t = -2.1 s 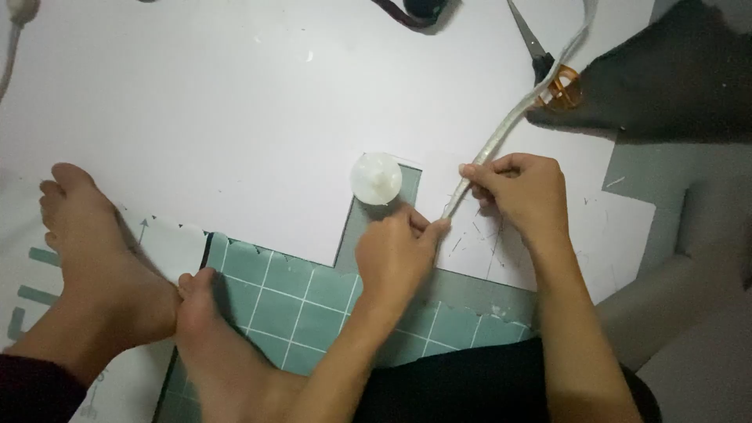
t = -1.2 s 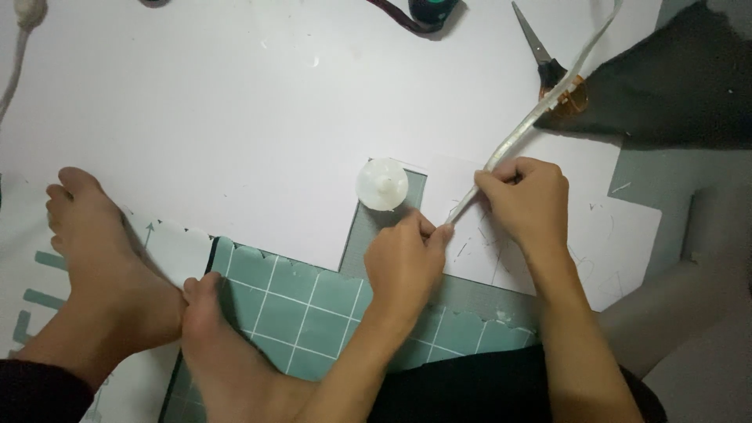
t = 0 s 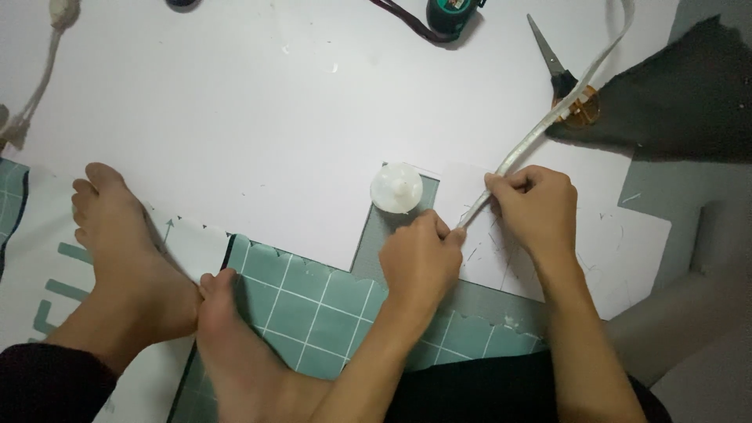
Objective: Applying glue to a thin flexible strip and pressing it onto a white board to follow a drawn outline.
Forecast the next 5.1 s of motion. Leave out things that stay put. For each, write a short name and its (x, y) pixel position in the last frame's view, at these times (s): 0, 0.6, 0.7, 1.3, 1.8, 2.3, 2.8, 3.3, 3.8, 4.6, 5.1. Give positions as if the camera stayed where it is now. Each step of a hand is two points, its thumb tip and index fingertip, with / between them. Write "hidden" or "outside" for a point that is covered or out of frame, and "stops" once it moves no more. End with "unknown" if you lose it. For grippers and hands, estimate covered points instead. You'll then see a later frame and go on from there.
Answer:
left hand: (456, 236)/(446, 247) (458, 235)/(447, 245) (459, 234)/(448, 242) (456, 236)/(446, 247) (458, 234)/(447, 246) (459, 234)/(448, 240) (459, 235)/(447, 245) (457, 236)/(446, 245) (457, 235)/(446, 245) (455, 239)/(445, 244) (416, 223)/(412, 153)
right hand: (497, 184)/(504, 194) (493, 180)/(503, 190) (495, 179)/(504, 192) (496, 181)/(503, 192) (494, 178)/(501, 188) (493, 179)/(502, 189) (492, 179)/(502, 191) (496, 180)/(505, 192) (501, 193)/(509, 213) (464, 224)/(466, 241) (464, 226)/(465, 238)

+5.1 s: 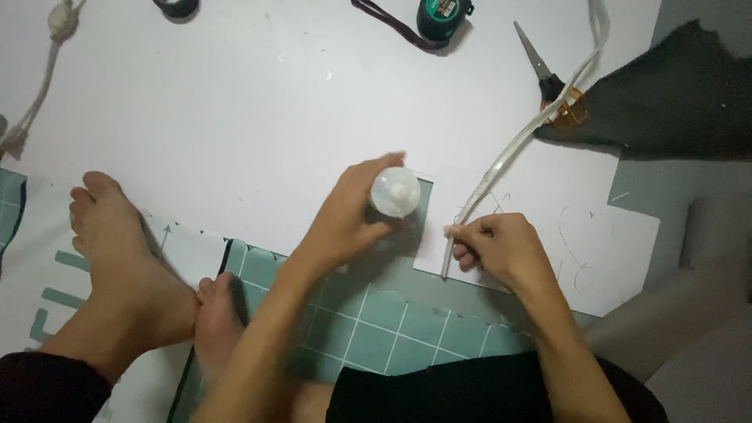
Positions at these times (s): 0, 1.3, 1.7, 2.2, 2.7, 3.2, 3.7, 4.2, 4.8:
translucent white glue bottle: (394, 194) (401, 228) (400, 226) (401, 225) (400, 223) (400, 223) (391, 191) (350, 136) (324, 115)
left hand: (405, 226)/(399, 159) (399, 255)/(402, 211) (404, 254)/(402, 209) (402, 250)/(402, 207) (398, 246)/(403, 204) (395, 248)/(401, 202) (399, 223)/(394, 164) (391, 161)/(348, 103) (313, 158)/(287, 137)

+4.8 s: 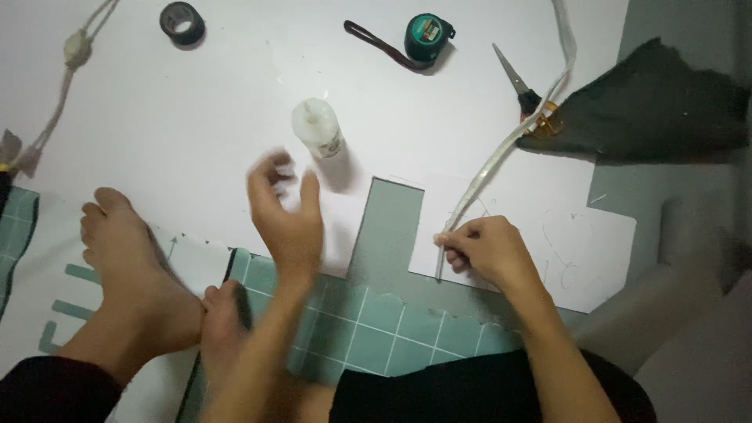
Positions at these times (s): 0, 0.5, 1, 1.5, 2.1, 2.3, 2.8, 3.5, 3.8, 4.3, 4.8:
thin white flexible strip: (510, 140) (512, 137) (505, 128) (502, 124) (503, 129) (504, 124) (502, 126) (499, 122) (503, 125) (506, 132) (499, 129)
left hand: (310, 170)/(285, 151) (478, 180)/(473, 174) (480, 178)/(467, 172) (468, 175)/(465, 170) (465, 174)/(467, 142) (466, 181)/(475, 173) (457, 214)/(470, 180) (451, 213)/(472, 173) (461, 214)/(478, 175) (466, 215)/(472, 200) (455, 211)/(460, 205)
right hand: (445, 239)/(447, 248) (456, 248)/(455, 241) (453, 242)/(451, 247) (454, 239)/(452, 250) (451, 242)/(451, 251) (455, 242)/(453, 249) (460, 243)/(454, 253) (456, 241)/(452, 250) (457, 241)/(453, 252) (457, 239)/(455, 253) (467, 243)/(455, 248)

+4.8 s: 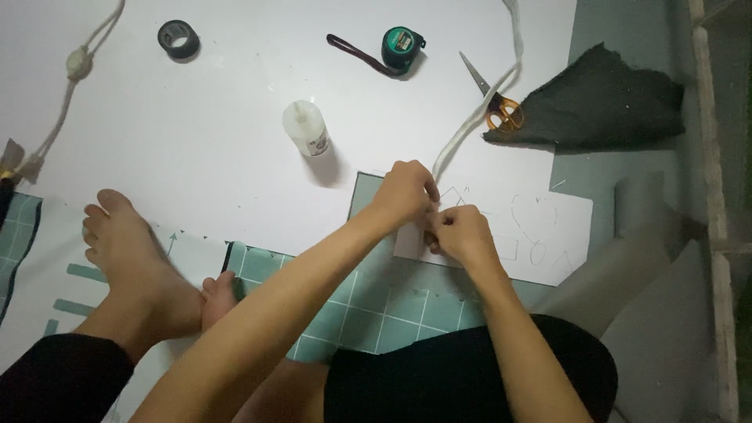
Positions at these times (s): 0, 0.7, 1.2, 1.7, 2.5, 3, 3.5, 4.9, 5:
left hand: (429, 205)/(434, 199) (432, 208)/(425, 195) (434, 206)/(438, 201) (427, 196)/(435, 201) (425, 206)/(421, 206) (416, 214)/(422, 212) (432, 228)/(428, 225) (430, 246)/(421, 223) (426, 243)/(421, 225)
right hand: (441, 232)/(430, 237) (429, 248)/(427, 246) (429, 245)/(428, 242) (428, 242)/(431, 241) (439, 245)/(434, 239) (435, 243)/(433, 237) (437, 245)/(438, 241) (437, 179)/(449, 167) (437, 180)/(450, 167)

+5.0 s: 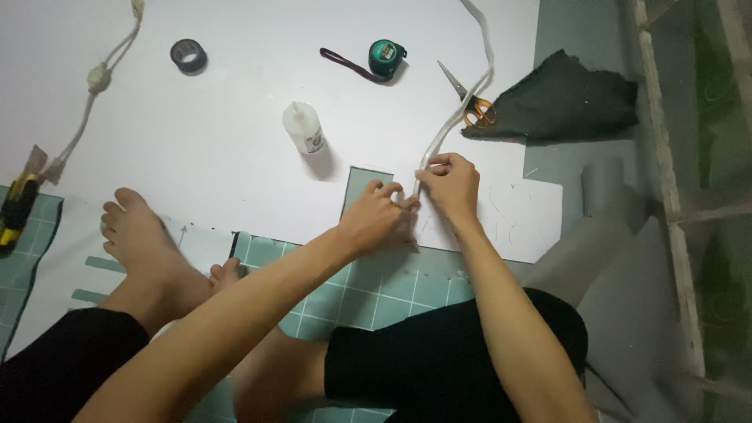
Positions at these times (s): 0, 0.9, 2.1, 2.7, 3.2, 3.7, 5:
right hand: (419, 177)/(431, 165) (424, 177)/(424, 171) (425, 171)/(423, 166) (427, 175)/(432, 174) (446, 161)/(438, 175) (457, 179)/(456, 199) (416, 184)/(431, 181)

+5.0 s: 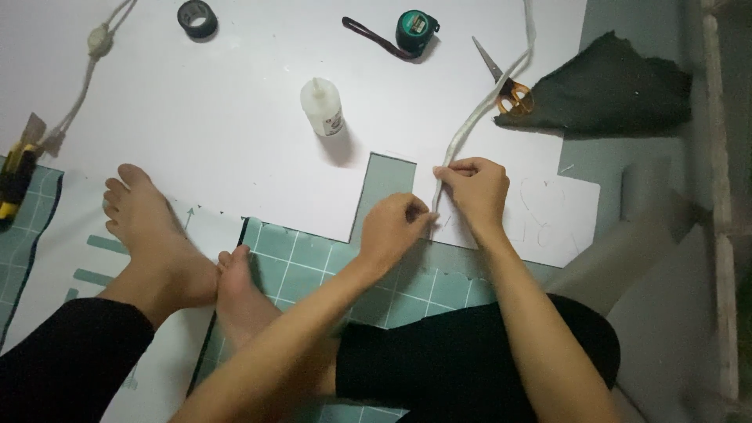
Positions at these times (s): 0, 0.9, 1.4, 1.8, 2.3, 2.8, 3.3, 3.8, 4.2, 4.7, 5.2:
left hand: (426, 215)/(425, 210) (437, 207)/(427, 201) (435, 207)/(428, 201) (434, 208)/(415, 191) (433, 207)/(407, 184) (428, 205)/(409, 184) (424, 200)/(412, 182) (431, 202)/(415, 182) (434, 198)/(414, 182) stops
right hand: (437, 172)/(452, 170) (440, 173)/(450, 170) (439, 177)/(449, 173) (438, 177)/(449, 174) (436, 176)/(448, 172) (445, 182)/(447, 178) (435, 223)/(441, 219) stops

